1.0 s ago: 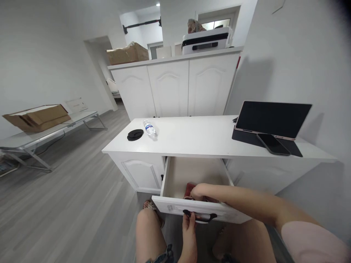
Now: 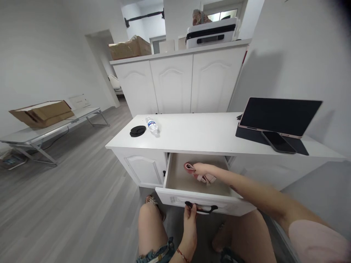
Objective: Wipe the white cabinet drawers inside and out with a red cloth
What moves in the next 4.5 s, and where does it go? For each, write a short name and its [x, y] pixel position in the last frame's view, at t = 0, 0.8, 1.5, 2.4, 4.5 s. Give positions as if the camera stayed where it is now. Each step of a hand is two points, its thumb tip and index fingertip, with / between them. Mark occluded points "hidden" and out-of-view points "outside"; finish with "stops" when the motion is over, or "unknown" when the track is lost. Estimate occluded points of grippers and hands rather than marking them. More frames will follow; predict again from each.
red cloth with white lettering: [199, 173] [176, 179] [209, 181] [232, 192] [205, 190]
white drawer with black handle: [203, 202] [202, 190] [201, 181] stops
right hand: [194, 174]/[193, 174] [175, 189]/[165, 187] [209, 194]/[198, 189] [227, 201]/[222, 188] [215, 186]/[213, 181]

